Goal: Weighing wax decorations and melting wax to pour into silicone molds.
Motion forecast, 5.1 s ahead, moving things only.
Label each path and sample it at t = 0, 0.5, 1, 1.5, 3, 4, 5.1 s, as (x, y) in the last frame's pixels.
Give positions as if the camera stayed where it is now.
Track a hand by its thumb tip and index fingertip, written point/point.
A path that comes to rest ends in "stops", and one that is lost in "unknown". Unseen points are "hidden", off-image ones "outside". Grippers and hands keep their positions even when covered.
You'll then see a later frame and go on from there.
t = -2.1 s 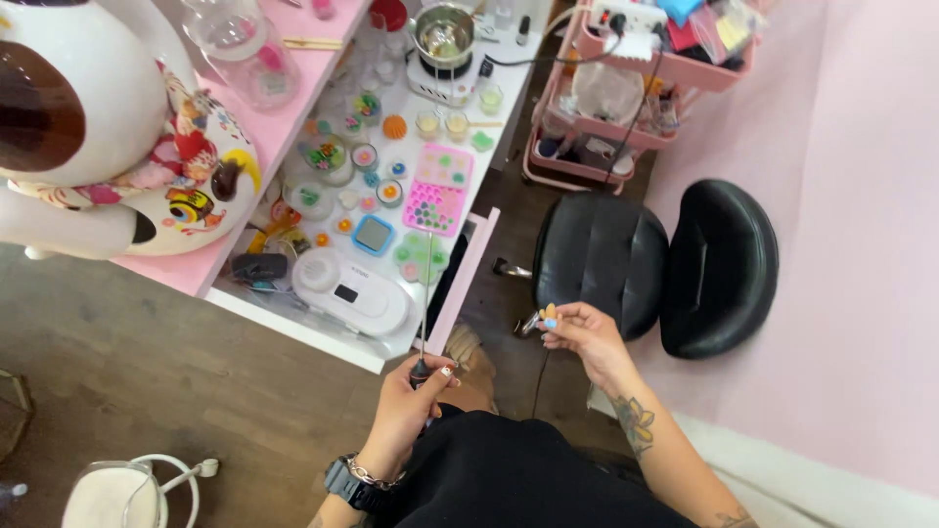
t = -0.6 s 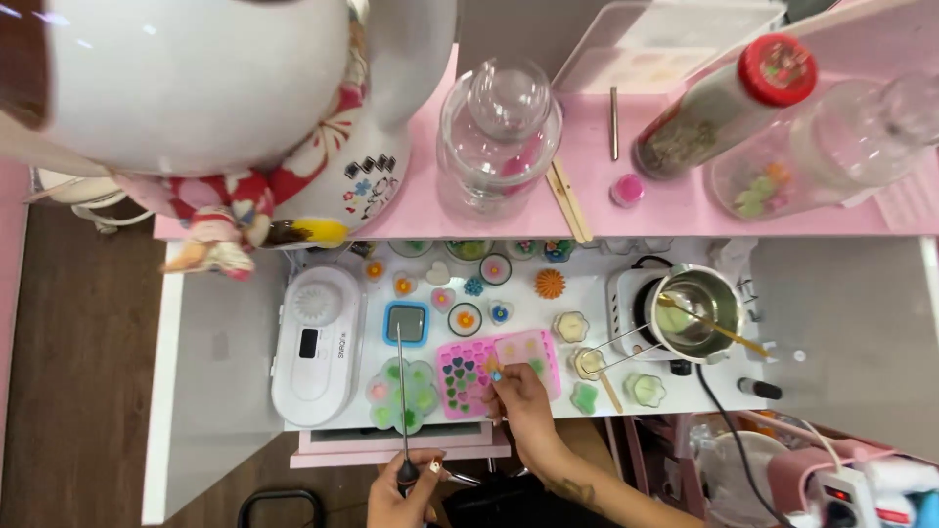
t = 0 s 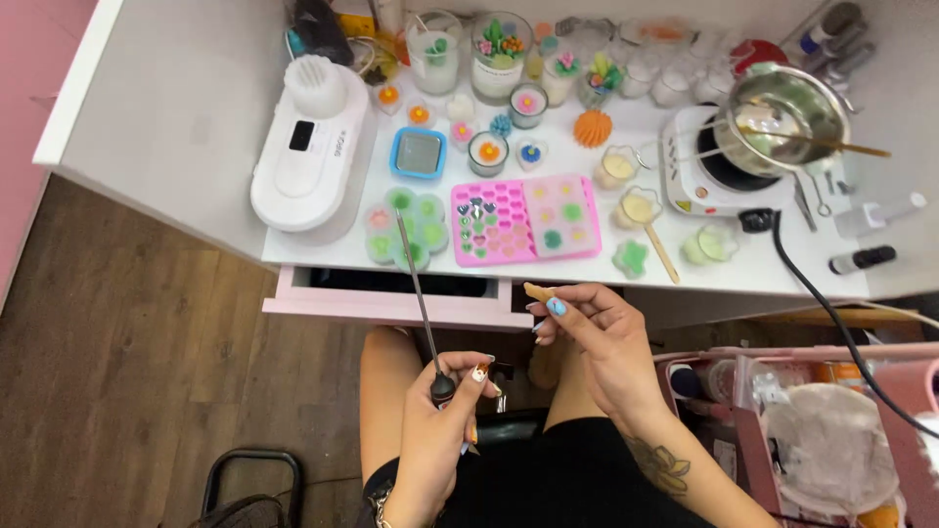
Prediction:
long metal probe with black handle: (436, 364) (485, 409) (562, 400) (680, 357) (790, 275) (795, 277) (842, 311)
small tan gingerbread-shaped wax piece: (538, 292) (549, 412) (563, 405) (577, 399) (624, 172) (624, 172) hidden
left hand: (481, 375)/(486, 367) (535, 420)/(540, 416) (577, 428)/(576, 414) (571, 388)/(568, 385) (597, 193)/(593, 182) (573, 226)/(567, 214) (673, 173)/(667, 116)
right hand: (560, 307)/(551, 296) (576, 416)/(568, 404) (560, 417)/(553, 411) (717, 351)/(697, 338) (756, 252)/(761, 258) (756, 253)/(765, 259) (806, 275)/(821, 277)

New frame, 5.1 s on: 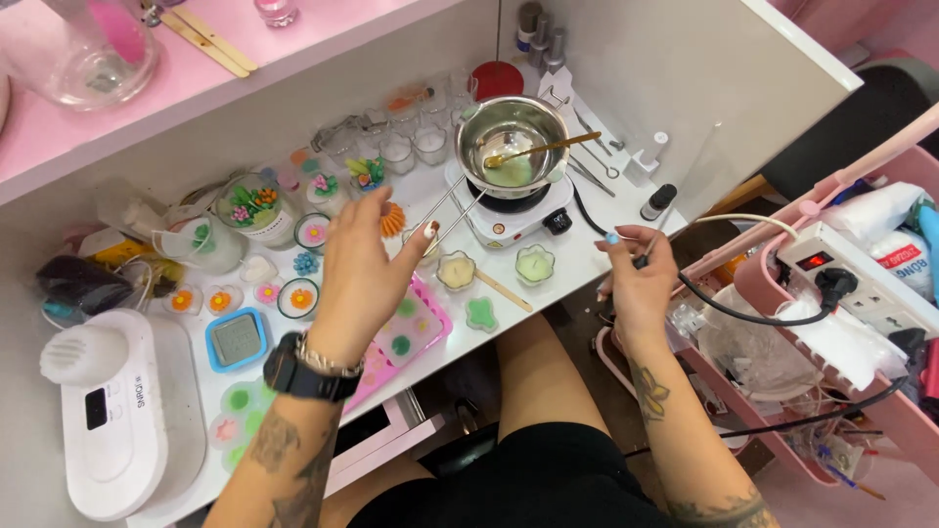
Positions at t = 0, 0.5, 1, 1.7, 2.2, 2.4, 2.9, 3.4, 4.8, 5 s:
long metal probe with black handle: (647, 249) (639, 126) (691, 158) (489, 293) (471, 298) (492, 282) (508, 277) (511, 279) (519, 281) (520, 281)
steel melting pot with wire handle: (512, 147) (519, 147) (508, 158) (317, 311) (320, 316) (320, 308) (329, 298) (345, 300) (354, 295) (354, 294)
long gold spoon: (543, 148) (537, 152) (573, 169) (397, 321) (395, 325) (403, 301) (417, 291) (421, 290) (428, 286) (429, 286)
left hand: (425, 235)/(388, 194) (470, 212)/(474, 233) (456, 248)/(459, 263) (301, 443)/(306, 456) (305, 437)/(312, 449) (311, 421)/(315, 434) (316, 407)/(316, 418) (326, 408)/(318, 425) stops
right hand: (604, 236)/(620, 228) (595, 135)/(597, 142) (625, 165)/(631, 170) (440, 314)/(446, 308) (424, 322)/(432, 319) (441, 299)/(455, 303) (459, 289)/(470, 295) (462, 289)/(472, 293) (469, 286)/(479, 293) (470, 286)/(480, 293)

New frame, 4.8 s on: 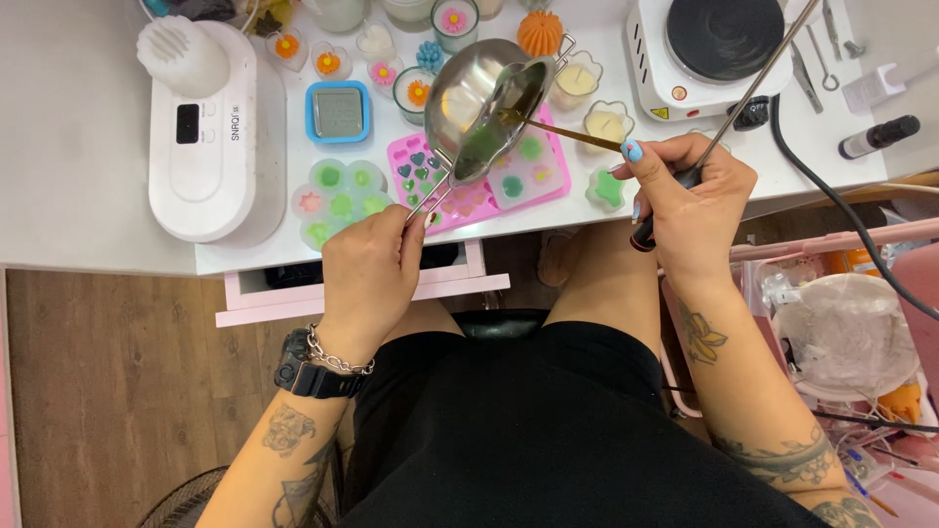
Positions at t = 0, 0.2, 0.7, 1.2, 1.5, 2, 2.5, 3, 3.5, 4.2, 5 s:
long metal probe with black handle: (700, 161) (700, 162) (701, 163) (704, 163) (705, 161) (704, 160) (707, 160) (702, 160) (666, 172) (702, 179) (736, 215)
steel melting pot with wire handle: (486, 109) (486, 108) (491, 106) (497, 103) (498, 99) (498, 94) (503, 92) (503, 89) (491, 89) (451, 82) (446, 88)
long gold spoon: (569, 133) (570, 134) (571, 133) (575, 132) (574, 129) (571, 127) (574, 126) (571, 127) (547, 146) (577, 121) (622, 135)
left hand: (425, 218)/(407, 234) (425, 218)/(410, 233) (428, 214)/(408, 232) (430, 213)/(411, 228) (430, 211)/(413, 222) (428, 208)/(408, 220) (430, 209)/(408, 225) (429, 207)/(411, 222) (425, 205)/(410, 216) (409, 195)/(414, 207) (409, 206)/(401, 223)
right hand: (634, 146)/(636, 160) (634, 146)/(637, 160) (637, 145)/(640, 159) (638, 143)/(641, 158) (639, 141)/(641, 159) (638, 140)/(640, 155) (641, 139)/(643, 154) (637, 140)/(639, 157) (613, 160)/(619, 173) (660, 158)/(655, 176) (697, 186)/(697, 200)

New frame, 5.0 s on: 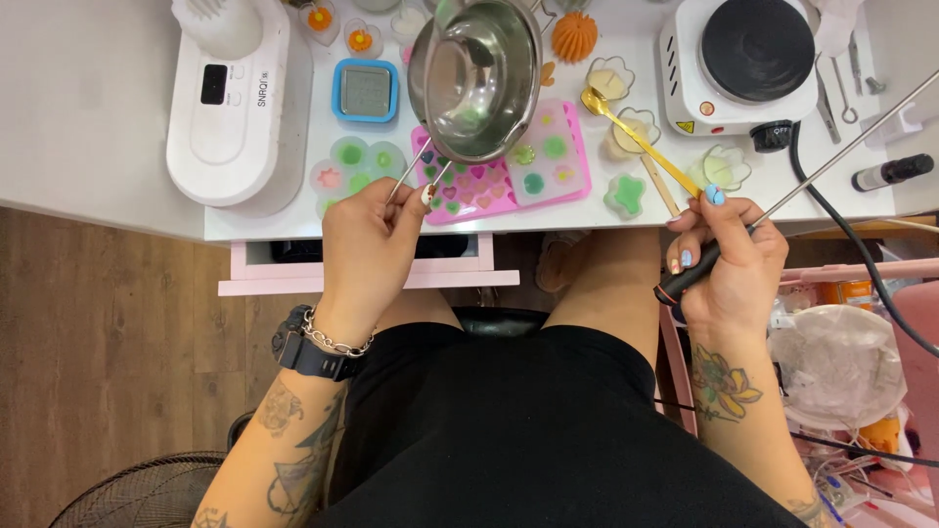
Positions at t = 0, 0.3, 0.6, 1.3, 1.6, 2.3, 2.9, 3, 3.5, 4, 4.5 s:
steel melting pot with wire handle: (477, 78) (508, 85) (517, 90) (533, 97) (535, 98) (540, 100) (539, 102) (539, 102) (539, 110) stops
left hand: (428, 193)/(418, 210) (440, 200)/(421, 215) (444, 205)/(427, 218) (452, 208)/(439, 211) (454, 209)/(442, 211) (454, 214)/(441, 217) (452, 213)/(438, 222) (452, 213)/(437, 221) (449, 219)/(436, 227) stops

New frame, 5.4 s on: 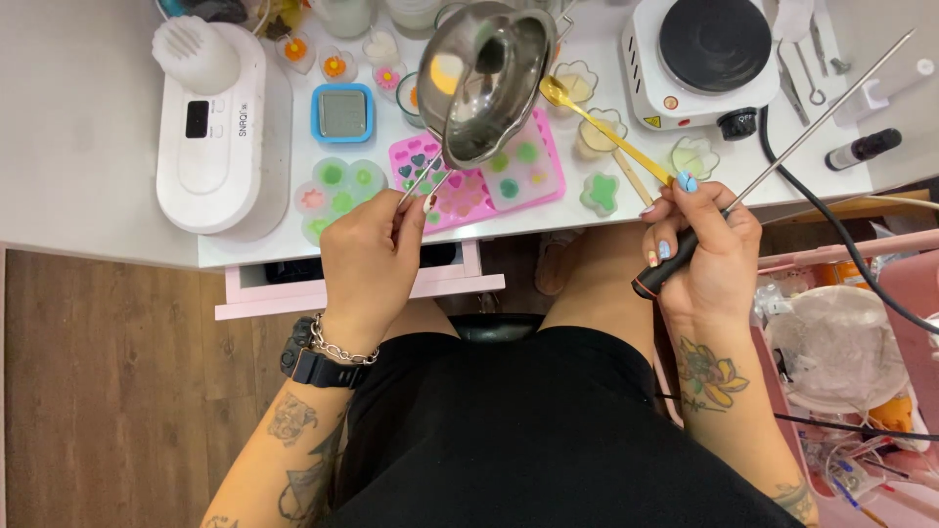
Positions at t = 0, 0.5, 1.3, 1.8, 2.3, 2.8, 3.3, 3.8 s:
long metal probe with black handle: (722, 214) (889, 157) (929, 49) (869, 283) (827, 132) (797, 110) (807, 135) (807, 135)
steel melting pot with wire handle: (487, 82) (612, 6) (754, 21) (770, 14) (783, 18) stops
long gold spoon: (606, 132) (755, 51) (799, 32) (821, 37) stops
small flower-shaped mold with green wax: (600, 192) (600, 192) (600, 192) (600, 192) (600, 192) (600, 192) (600, 192) (622, 220)
left hand: (425, 202)/(410, 216) (534, 128)/(534, 149) (665, 67)/(646, 97) (675, 12)/(641, 73) (476, 165)/(467, 145) (333, 314)/(330, 294) (369, 324)/(371, 308) (386, 339)/(386, 320)
right hand: (688, 184)/(685, 199) (841, 122)/(827, 143) (872, 38)/(860, 73) (831, 268)/(828, 259) (811, 162)/(838, 123) (817, 147)/(820, 121) (618, 262)/(647, 232) (615, 241)/(636, 223)

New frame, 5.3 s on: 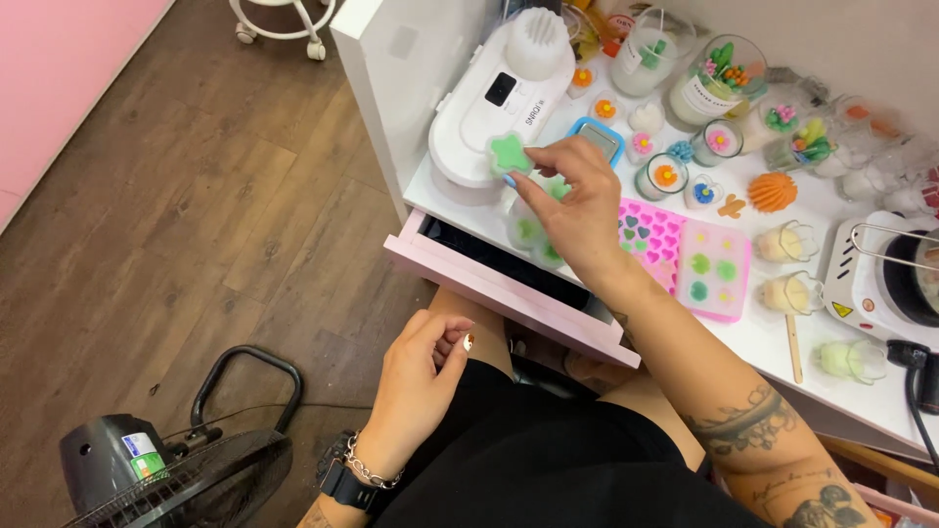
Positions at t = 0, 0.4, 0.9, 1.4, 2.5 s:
small flower-shaped mold with green wax: (508, 154) (489, 150) (527, 131) stops
left hand: (465, 342)/(468, 326) (452, 341)/(455, 326) (561, 268)/(572, 250) (703, 101)/(708, 88) (685, 183)/(695, 156)
right hand: (514, 180)/(527, 152) (503, 185)/(518, 145) (726, 372)/(734, 347) (781, 355)/(784, 334) (810, 378)/(818, 356)

